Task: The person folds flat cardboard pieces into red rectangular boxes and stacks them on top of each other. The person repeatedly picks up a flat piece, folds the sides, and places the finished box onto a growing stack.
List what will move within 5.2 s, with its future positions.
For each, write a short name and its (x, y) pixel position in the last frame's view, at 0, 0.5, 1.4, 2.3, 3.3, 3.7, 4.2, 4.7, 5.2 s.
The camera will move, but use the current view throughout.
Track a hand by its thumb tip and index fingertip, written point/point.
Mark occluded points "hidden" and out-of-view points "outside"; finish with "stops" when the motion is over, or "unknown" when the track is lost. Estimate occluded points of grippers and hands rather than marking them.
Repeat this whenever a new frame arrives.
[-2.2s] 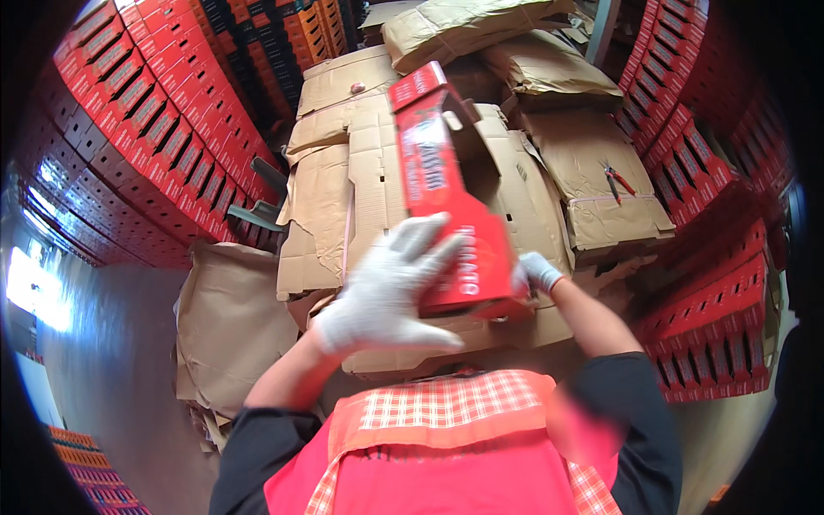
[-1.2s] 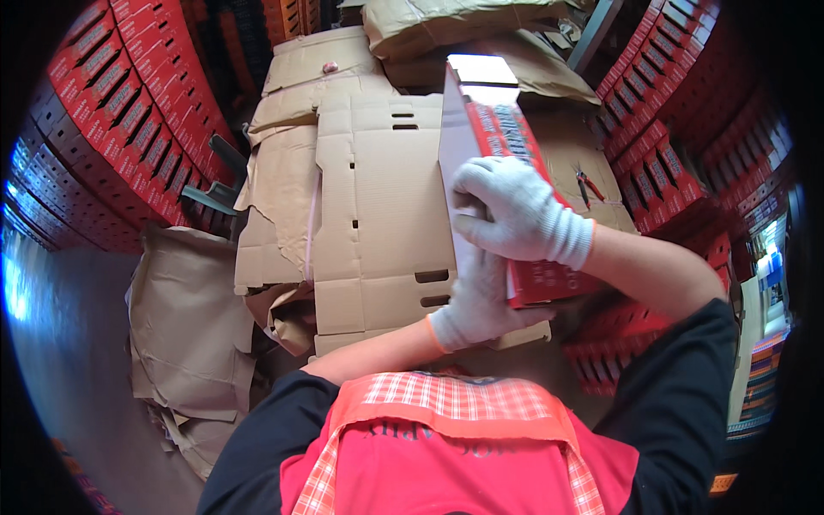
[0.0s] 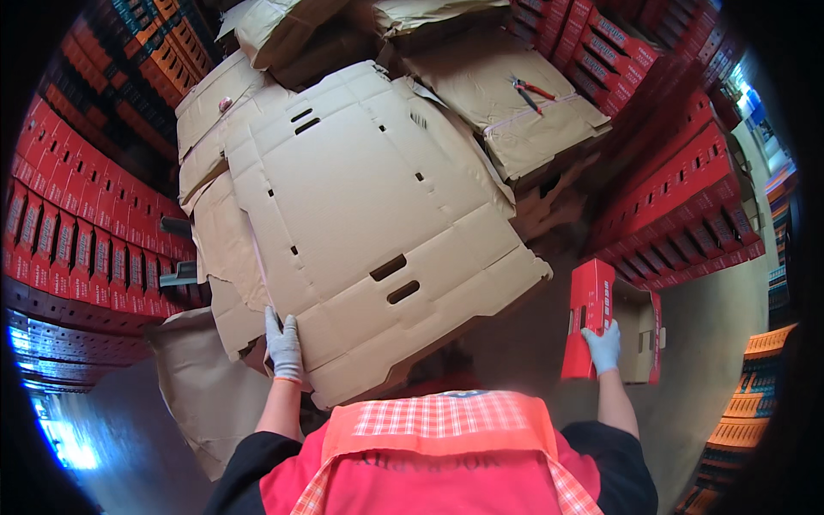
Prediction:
red cardboard tomato box: (360, 206) (350, 208) (340, 227) (341, 218) (258, 245) (308, 201) (298, 236) (314, 169) (328, 149)
left hand: (291, 316)/(265, 304) (278, 277)/(256, 279) (275, 310)/(267, 289) (308, 310)/(297, 288) (439, 313)/(380, 238) (430, 217)/(373, 141) (436, 228)/(386, 153) (355, 408)/(269, 322) (481, 267)/(426, 159)
right hand: (584, 328)/(608, 313) (446, 197)/(472, 171) (472, 185)/(451, 170) (460, 247)/(440, 209) (342, 137)/(342, 91) (458, 96)/(459, 75) (377, 114)/(395, 117) (406, 92)/(387, 63) (490, 114)/(466, 115)

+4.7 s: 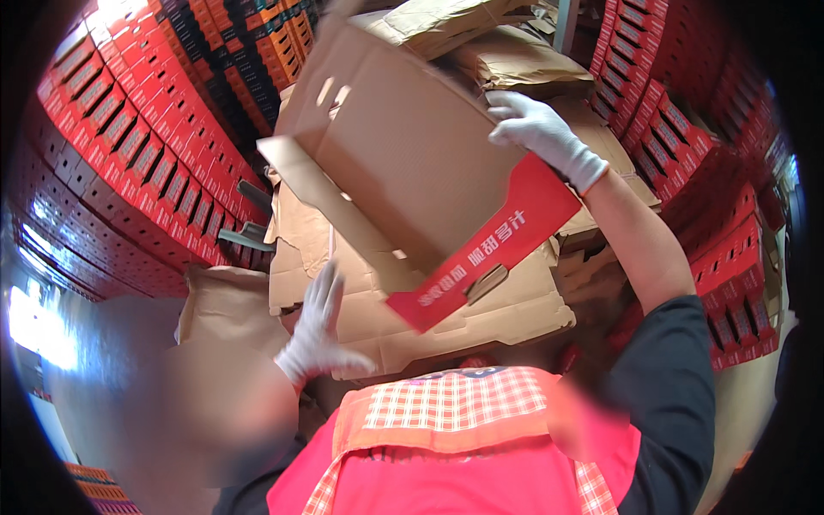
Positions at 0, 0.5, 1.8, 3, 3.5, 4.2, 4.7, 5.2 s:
red cardboard tomato box: (412, 174) (448, 154) (350, 177) (440, 258) (445, 218) (373, 226) (386, 225) (392, 230)
left hand: (381, 366)/(348, 264) (518, 268)/(499, 177) (462, 355)/(465, 301) (367, 369)/(388, 346) (368, 274)/(365, 258) (480, 280)/(455, 200) (487, 248)/(451, 185) (377, 155)/(384, 124)
right hand: (494, 137)/(484, 111) (551, 169)/(533, 166) (430, 188)/(434, 178) (545, 349)/(514, 317) (520, 218)/(517, 201) (440, 135)/(447, 106) (477, 152)/(497, 154) (424, 209)/(404, 161)

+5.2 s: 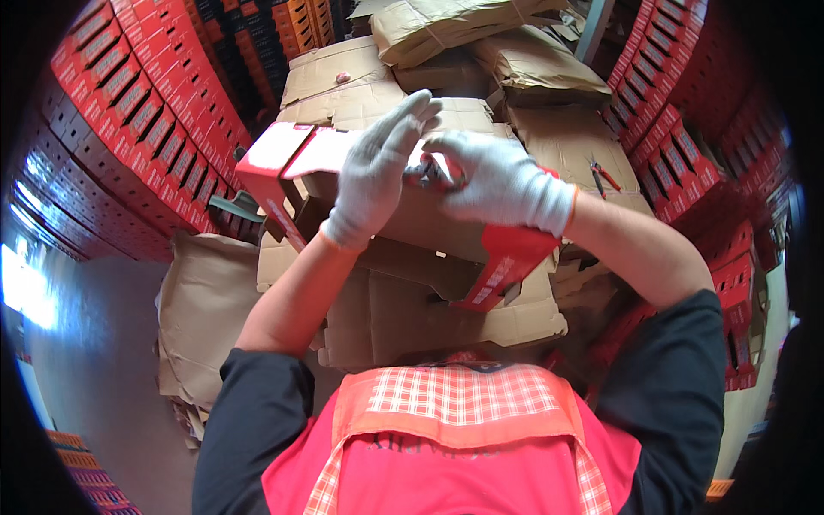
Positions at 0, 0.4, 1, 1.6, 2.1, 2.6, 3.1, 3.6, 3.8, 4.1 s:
red cardboard tomato box: hidden hidden hidden hidden hidden (603, 407) (603, 407) (590, 398) (582, 388) (572, 368)
red cardboard tomato box: (406, 219) (432, 190) (508, 164) (472, 156) (390, 218) (590, 338) (555, 456) (548, 451) (553, 417) (551, 397)
left hand: (404, 137)/(414, 106) (390, 312)/(377, 214) (574, 278)/(531, 178) (515, 292)/(477, 214) (335, 322)/(306, 283) (418, 418)/(435, 409) (500, 392)/(509, 389) (518, 372)/(529, 373) (496, 411)/(506, 407) (479, 432)/(487, 427)
right hand: (443, 201)/(426, 147) (501, 229)/(497, 233) (545, 220)/(557, 194) (425, 191)/(412, 173) (416, 301)/(406, 255) (519, 414)/(565, 392) (526, 471)/(546, 473) (509, 471)/(533, 475) (511, 453)/(534, 444) (509, 434)/(529, 422)

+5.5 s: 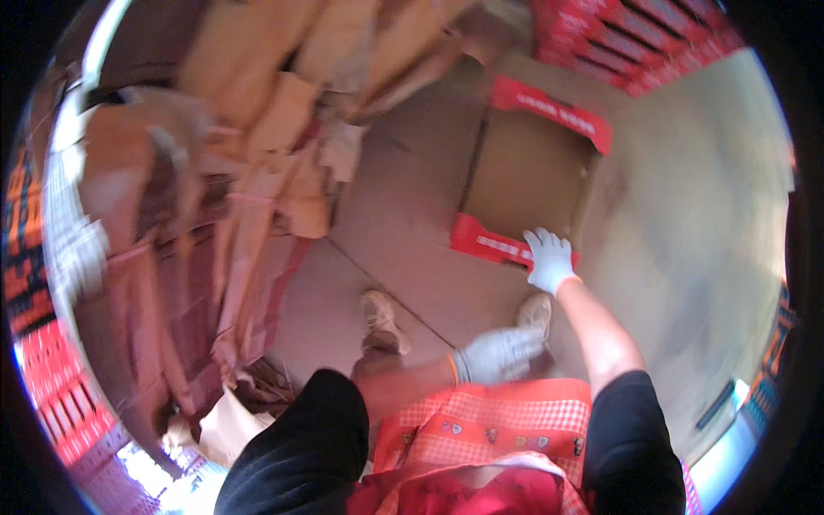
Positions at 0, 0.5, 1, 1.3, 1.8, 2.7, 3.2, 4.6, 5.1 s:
red cardboard tomato box: (530, 174) (135, 496) (135, 496) (135, 496) (135, 496) hidden hidden hidden hidden
red cardboard tomato box: hidden hidden (58, 293) (45, 304) (25, 336) hidden hidden hidden hidden
left hand: (524, 369)/(547, 342) (135, 429)/(97, 434) (99, 358)/(109, 345) (92, 333)/(93, 321) (129, 405)/(113, 388) (90, 372)/(80, 355) (97, 342)/(95, 328) unknown
right hand: (533, 267)/(528, 233) (98, 399)/(78, 369) (112, 139)/(128, 78) (75, 207)/(82, 163) (60, 196)/(56, 218) (53, 243)/(45, 196) unknown

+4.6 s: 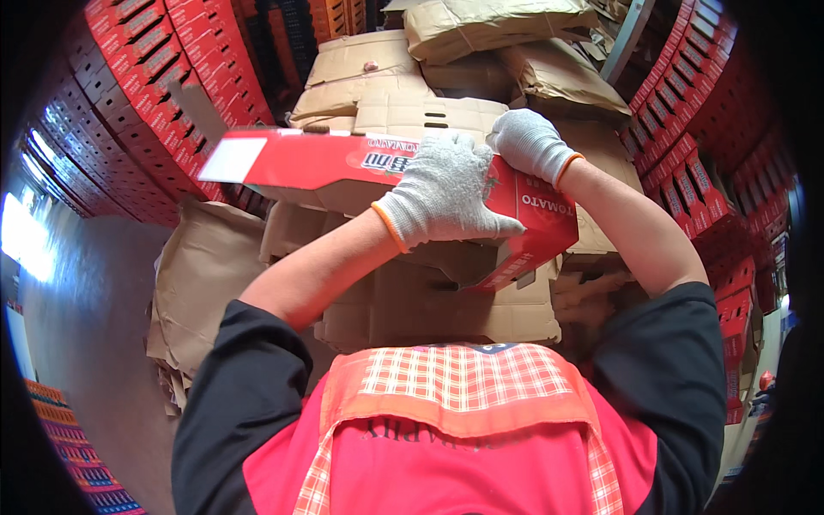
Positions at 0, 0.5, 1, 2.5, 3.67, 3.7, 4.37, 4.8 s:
red cardboard tomato box: (399, 200) (406, 183) (484, 160) (414, 171) (463, 210) (462, 211) (440, 181) (418, 194)
left hand: (511, 226)/(478, 162) (419, 255)/(412, 168) (503, 310)/(533, 220) (422, 291)/(441, 252) (381, 259)/(398, 234) (385, 251)/(398, 227) (452, 290)/(470, 296) (512, 226)/(475, 159)
right hand: (487, 136)/(496, 141) (493, 156)/(478, 107) (510, 227)/(512, 234) (513, 189)/(509, 191) (521, 282)/(528, 242) (519, 275)/(529, 238) (501, 190)/(475, 147) (513, 140)/(529, 122)

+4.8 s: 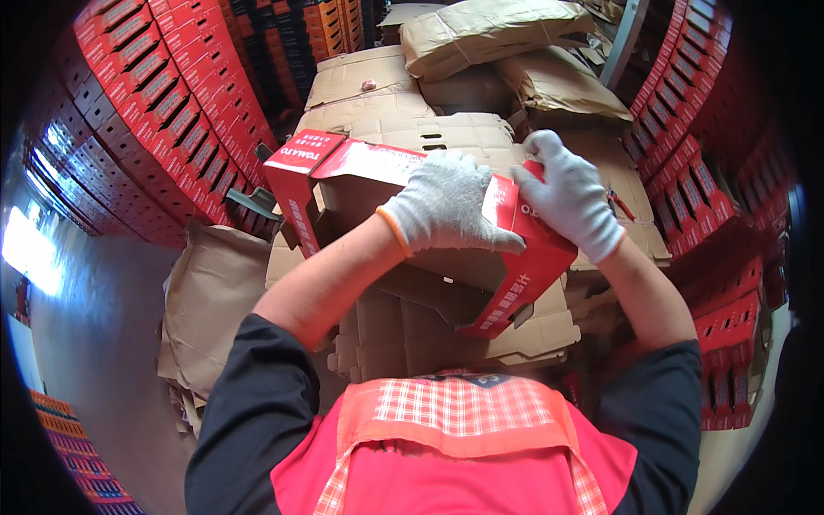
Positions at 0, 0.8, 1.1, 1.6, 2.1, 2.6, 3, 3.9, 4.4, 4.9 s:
red cardboard tomato box: (418, 232) (399, 233) (423, 177) (444, 180) (446, 185) (427, 177) (382, 200) (589, 317) (565, 425) (555, 420)
left hand: (513, 262)/(475, 192) (462, 159)/(446, 114) (381, 324)/(348, 246) (523, 263)/(517, 193) (533, 260)/(461, 175) (527, 255)/(461, 182) (435, 278)/(378, 223) (458, 427)/(485, 415) (480, 468)/(493, 462) (486, 454)/(489, 453)
right hand: (513, 172)/(529, 151) (477, 220)/(456, 179) (518, 149)/(496, 132) (473, 191)/(477, 168) (506, 211)/(501, 185) (474, 201)/(479, 195) (384, 220)/(367, 204) (521, 392)/(559, 366) (522, 464)/(545, 448) (519, 458)/(535, 444)

